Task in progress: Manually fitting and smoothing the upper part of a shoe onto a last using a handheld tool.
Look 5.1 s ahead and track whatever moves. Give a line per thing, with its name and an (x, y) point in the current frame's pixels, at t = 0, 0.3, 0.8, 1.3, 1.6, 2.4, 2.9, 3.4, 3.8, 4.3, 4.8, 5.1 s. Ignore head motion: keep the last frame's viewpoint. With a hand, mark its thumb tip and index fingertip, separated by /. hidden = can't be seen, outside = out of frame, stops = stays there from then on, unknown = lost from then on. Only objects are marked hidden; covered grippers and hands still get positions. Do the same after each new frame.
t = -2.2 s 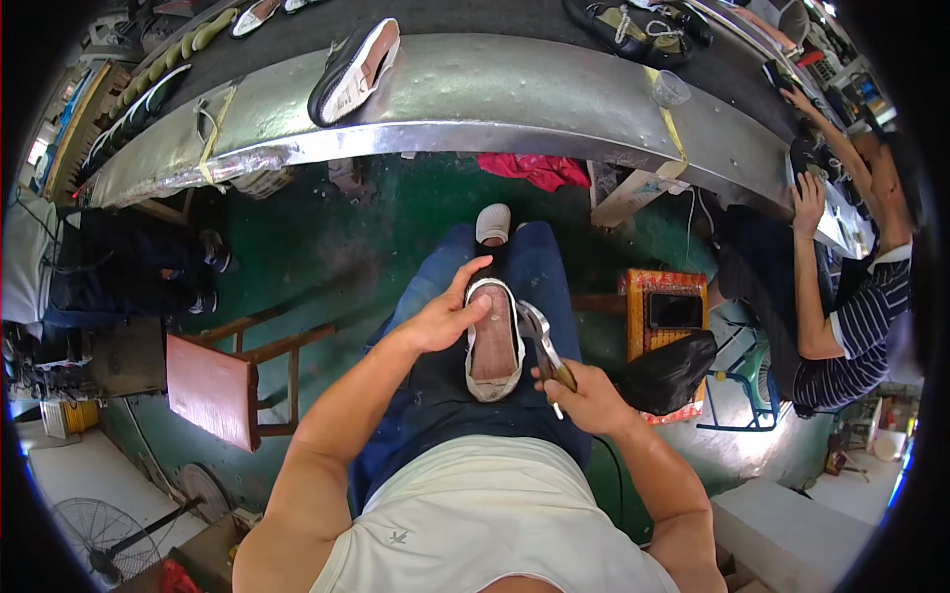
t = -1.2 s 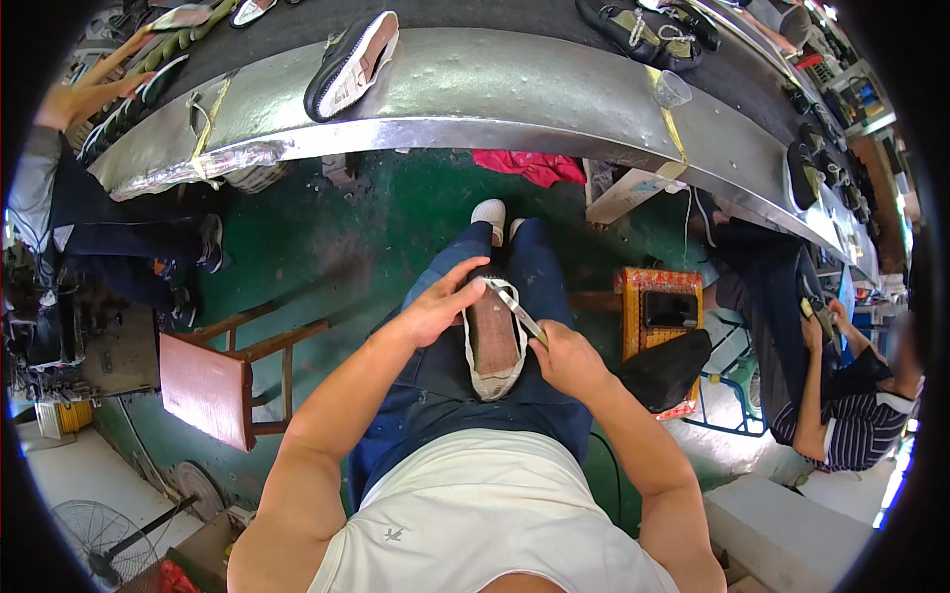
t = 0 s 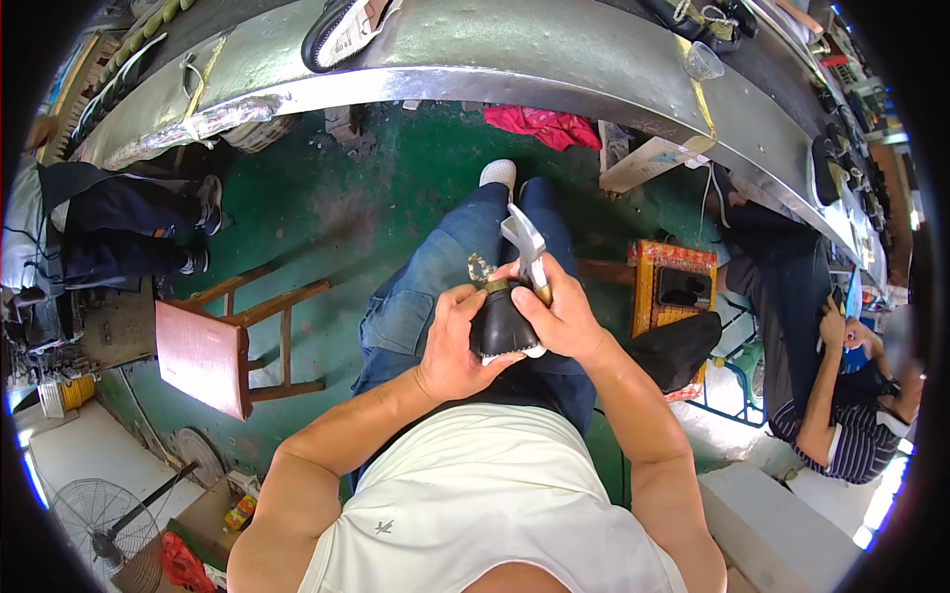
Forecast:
black loafer on a green last: (502, 320) (510, 318) (517, 272) (527, 283) (527, 304) (522, 300) (527, 303) (526, 298) (527, 286) (535, 257) (515, 313) (519, 320)
metal lasting pliers: (530, 256) (590, 257) (538, 376) (538, 376) (538, 376) (538, 376) (538, 376) (538, 376) (538, 376) (538, 376) (549, 390) (552, 385)
left hand: (516, 354)/(486, 291) (506, 338)/(494, 265) (506, 271)/(514, 229) (504, 294)/(498, 232) (505, 313)/(506, 245) (500, 254)/(510, 247) (509, 251)/(515, 241) (512, 245)/(520, 242) (512, 237)/(511, 235) (523, 310)/(504, 224) (495, 297)/(497, 304) (494, 338)/(513, 313)
right hand: (515, 292)/(514, 273) (555, 295)/(557, 278) (557, 363)/(554, 339) (575, 305)/(548, 314) (560, 287)/(525, 296) (535, 287)/(515, 296) (548, 298)/(531, 317) (526, 341)/(523, 278) (518, 321)/(534, 268) (565, 307)/(601, 232) (567, 409)/(564, 374) (573, 397)/(570, 373)

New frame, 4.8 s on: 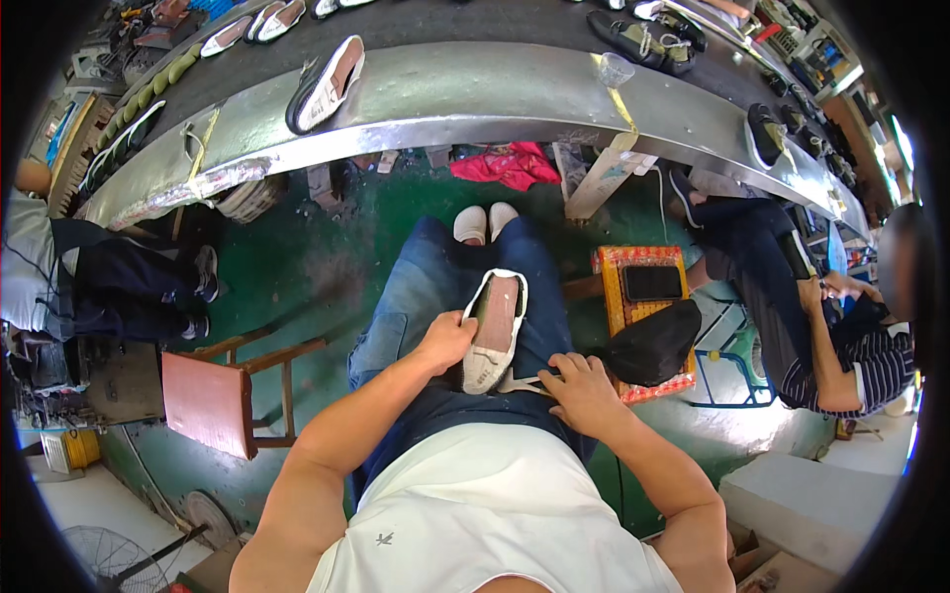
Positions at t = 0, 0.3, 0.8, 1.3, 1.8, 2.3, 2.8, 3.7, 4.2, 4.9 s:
black loafer on a green last: (493, 329) (496, 332) (510, 336) (500, 340) (497, 314) (507, 312) (500, 305) (496, 314) (498, 318) (477, 281)
metal lasting pliers: (528, 385) (533, 383) (537, 372) (507, 360) (506, 364) (521, 342) (508, 335) (522, 300) (510, 325) (579, 342)
left hand: (472, 316)/(475, 324) (474, 351)/(490, 328) (493, 378)/(472, 329) (468, 351)/(482, 335) (458, 315)/(464, 314) (482, 324)/(475, 304) (488, 331)/(490, 300) (489, 344)/(500, 316) (488, 343)/(464, 301) (485, 272)/(474, 194)
right hand: (555, 409)/(545, 374) (560, 398)/(552, 375) (573, 403)/(566, 389) (541, 386)/(552, 375) (517, 394)/(530, 390) (541, 373)/(547, 356) (497, 363)/(499, 368) (529, 311)/(537, 334) (521, 345)/(534, 354) (580, 357)/(568, 367)

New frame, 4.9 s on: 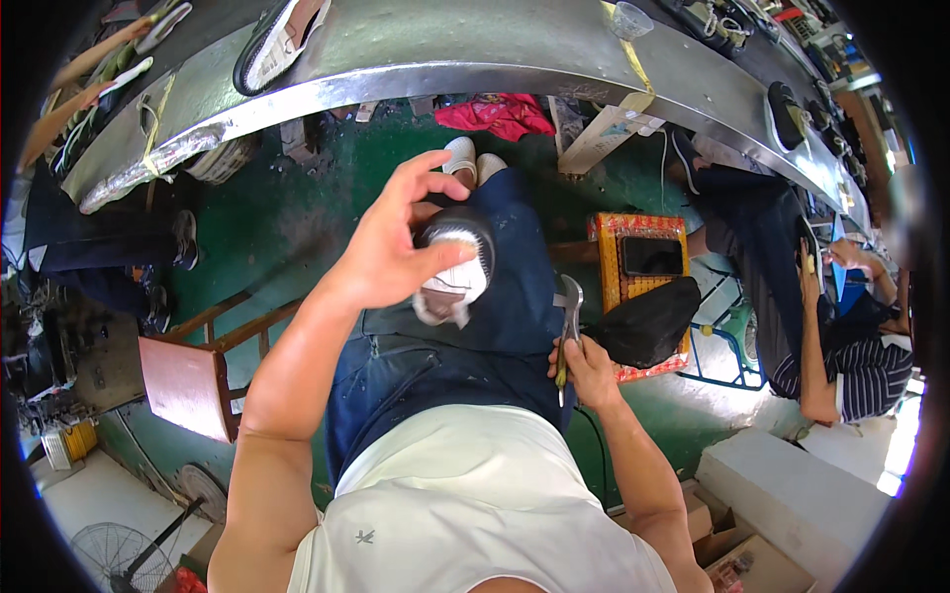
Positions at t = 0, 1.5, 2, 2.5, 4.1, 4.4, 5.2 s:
black loafer on a green last: (453, 267) (489, 292) (490, 291) (495, 298) (464, 275) (467, 243) outside
metal lasting pliers: (570, 326) (498, 322) (504, 316) (545, 298) hidden (518, 337) (518, 337)
left hand: (462, 256)/(451, 161) (471, 300)/(459, 271) (473, 304)/(462, 266) (488, 310)/(499, 274) (428, 231)/(500, 243) (453, 205)/(501, 220) (278, 58)/(255, 51)
right hand: (570, 338)/(556, 347) (509, 355)/(515, 343) (502, 345)/(509, 341) (545, 303)/(538, 322) (484, 382)/(512, 298) (464, 355)/(512, 268) outside

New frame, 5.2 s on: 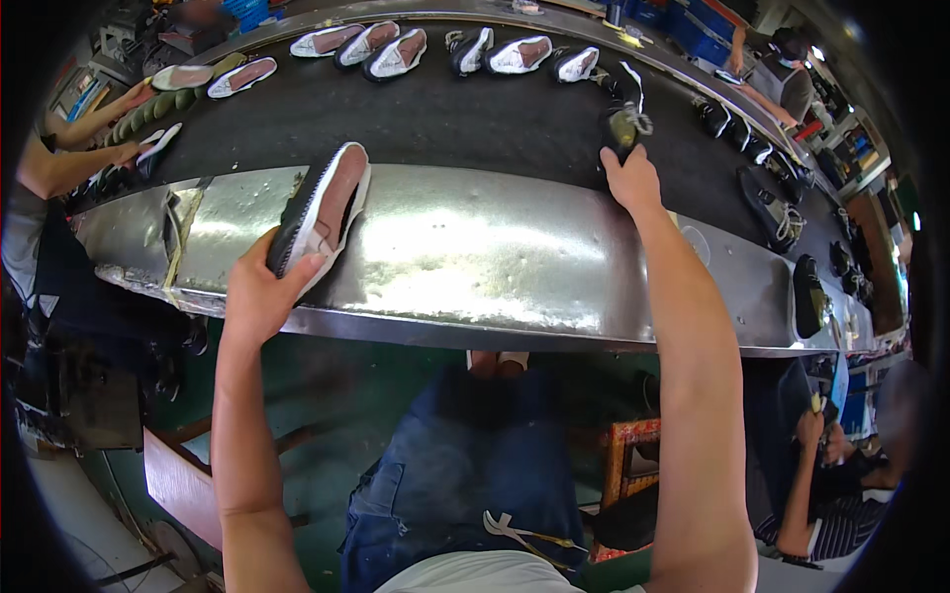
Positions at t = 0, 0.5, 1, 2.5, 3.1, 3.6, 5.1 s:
black loafer on a green last: (625, 122) (686, 451) stops
metal lasting pliers: (522, 535) (522, 535) (524, 550) (490, 526) (480, 495) (485, 513) (494, 528)
black loafer on a green last: (319, 215) (300, 328) (494, 515) (446, 527) (443, 515) (441, 511) (484, 511)
left hand: (310, 262)/(283, 232) (298, 408)/(288, 358) (497, 538)/(471, 491) (442, 499)/(441, 459) (438, 475)/(441, 447) (435, 467)/(438, 444) (456, 507)/(468, 490)
right hand: (601, 145)/(623, 153) (570, 405)/(595, 372) (531, 575)/(549, 546) (489, 555)/(480, 552) (473, 519)/(480, 518) (491, 544)/(497, 540) (519, 555)/(529, 543)

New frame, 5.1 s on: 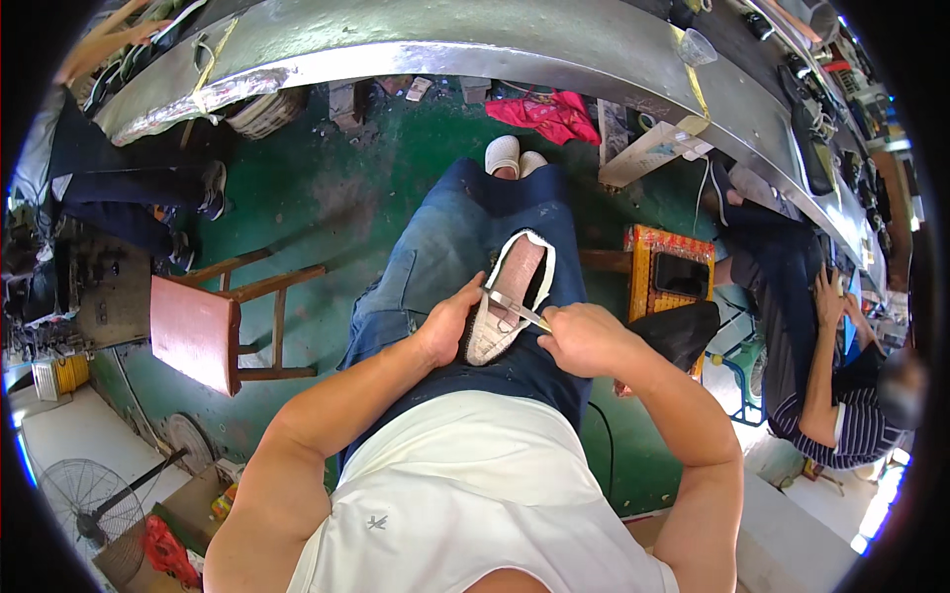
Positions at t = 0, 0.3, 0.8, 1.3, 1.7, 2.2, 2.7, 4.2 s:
metal lasting pliers: (520, 310) (511, 317) (553, 297) (540, 266) (532, 294) (568, 309) (589, 324) (534, 322)
black loafer on a green last: (508, 296) (506, 281) (523, 281) (514, 281) (508, 290) (515, 271) (520, 296) (512, 296)
left hand: (479, 280)/(492, 278) (468, 264)/(478, 264) (504, 294)/(509, 261) (500, 306)/(498, 269) (489, 312)/(475, 278) (480, 328)/(484, 262) (547, 248)/(542, 217) (521, 272)/(512, 257)
right hand: (547, 345)/(557, 334) (520, 349)/(530, 336) (563, 329)/(567, 325) (547, 282)/(559, 299) (535, 319)/(539, 337) (567, 335)/(560, 343) (581, 360)/(585, 355) (524, 340)/(521, 351)

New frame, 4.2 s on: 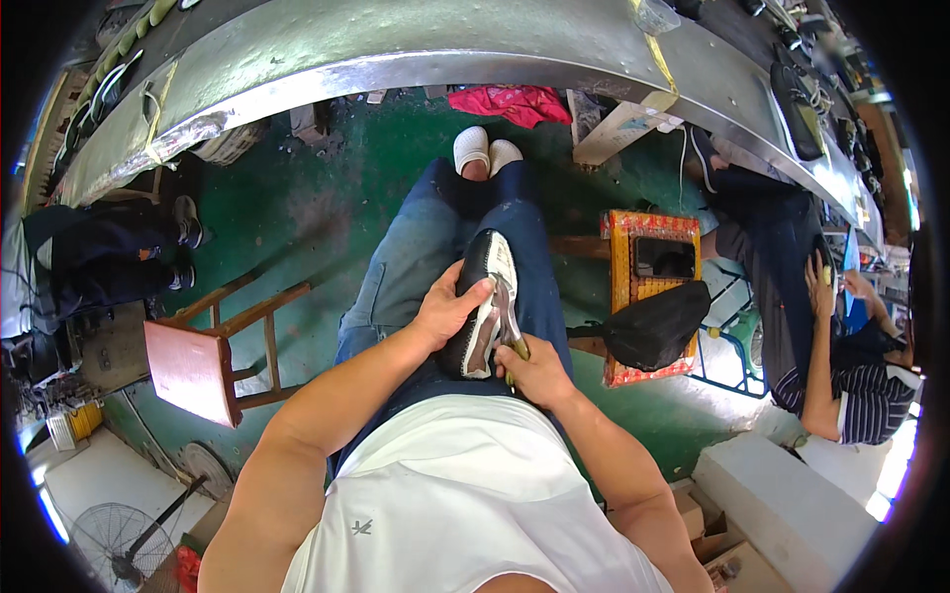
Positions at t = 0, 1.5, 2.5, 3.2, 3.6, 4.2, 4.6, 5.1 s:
metal lasting pliers: (509, 328) (533, 345) (524, 335) (727, 76) (724, 81) (729, 89) (723, 82) (718, 64)
black loafer on a green last: (484, 304) (495, 308) (501, 302) outside outside stops
left hand: (489, 280)/(481, 263) (504, 300)/(482, 276) (497, 345)/(469, 272) outside outside outside outside (316, 46)/(298, 43)
right hand: (500, 348)/(500, 358) (546, 364)/(554, 370) (538, 357)/(550, 355) (727, 93)/(742, 89) (729, 101)/(745, 94) (733, 107)/(745, 99) (727, 101)/(742, 94) (718, 85)/(736, 79)

